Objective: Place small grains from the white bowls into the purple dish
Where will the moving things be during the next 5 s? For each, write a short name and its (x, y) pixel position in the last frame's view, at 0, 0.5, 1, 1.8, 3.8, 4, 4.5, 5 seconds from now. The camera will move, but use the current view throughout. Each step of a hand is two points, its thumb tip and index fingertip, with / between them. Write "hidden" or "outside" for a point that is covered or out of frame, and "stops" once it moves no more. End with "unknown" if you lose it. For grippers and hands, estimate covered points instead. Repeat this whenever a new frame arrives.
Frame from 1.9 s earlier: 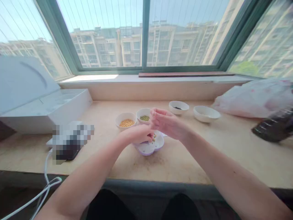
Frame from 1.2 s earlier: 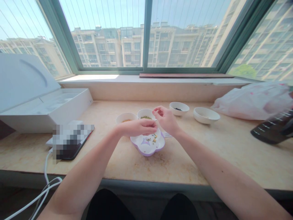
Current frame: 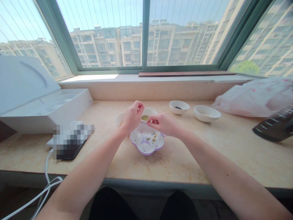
small green bean: hidden hidden (145, 139) (152, 115) hidden hidden hidden hidden
small green bean: hidden hidden hidden hidden (145, 119) (142, 119) (145, 109) hidden
left hand: (144, 107)/(144, 110) (146, 115)/(145, 112) (143, 115)/(145, 115) (147, 137)/(148, 140) (151, 117)/(144, 121) (148, 111)/(142, 119) (145, 111)/(145, 113) (143, 115)/(145, 116)
right hand: (149, 125)/(148, 127) (148, 141)/(148, 143) (147, 138)/(150, 142) (152, 114)/(156, 120) (151, 137)/(152, 139) (153, 139)/(152, 142) (152, 139)/(154, 142) (147, 128)/(149, 131)

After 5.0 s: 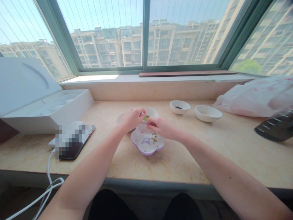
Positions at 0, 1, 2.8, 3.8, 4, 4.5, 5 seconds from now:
small green bean: hidden hidden hidden (147, 131) (147, 124) (154, 119) (155, 110)
right hand: (147, 128)/(149, 130) (154, 124)/(156, 127) (154, 139)/(155, 141) (148, 132)/(152, 135) (145, 127)/(150, 130) (152, 118)/(157, 123) (153, 110)/(156, 114)

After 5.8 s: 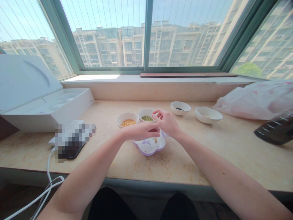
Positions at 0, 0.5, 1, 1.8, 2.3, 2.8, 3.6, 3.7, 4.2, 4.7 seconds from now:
small green bean: (159, 133) (148, 111) (142, 109) hidden hidden hidden hidden hidden hidden hidden
small green bean: hidden hidden hidden (153, 132) (154, 118) (165, 114) (161, 111) (160, 108) hidden hidden
small green bean: hidden hidden hidden hidden hidden hidden hidden hidden (158, 122) (146, 109)
left hand: (159, 136)/(155, 138) (153, 113)/(147, 118) (146, 101)/(142, 113) (146, 115)/(145, 115) (150, 123)/(151, 127) (152, 133)/(153, 137) (152, 134)/(150, 136) (153, 135)/(149, 137) (161, 124)/(153, 127) (149, 111)/(145, 115)
right hand: (153, 116)/(153, 116) (152, 120)/(152, 123) (155, 134)/(159, 137) (154, 132)/(157, 135) (153, 119)/(158, 124) (161, 115)/(165, 119) (158, 112)/(162, 117) (158, 109)/(160, 113) (156, 117)/(155, 118) (158, 134)/(157, 137)

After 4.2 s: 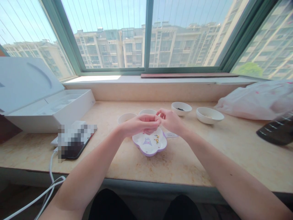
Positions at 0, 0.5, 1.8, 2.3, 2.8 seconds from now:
small green bean: (159, 123) (146, 110) hidden hidden hidden
small green bean: hidden hidden (152, 121) (156, 128) (160, 120)
left hand: (162, 125)/(154, 128) (150, 111)/(146, 116) (147, 117)/(149, 119) (158, 132)/(160, 133) unknown
right hand: (156, 118)/(155, 118) (158, 135)/(158, 137) (150, 122)/(153, 125) (154, 129)/(160, 131) (158, 119)/(163, 124)

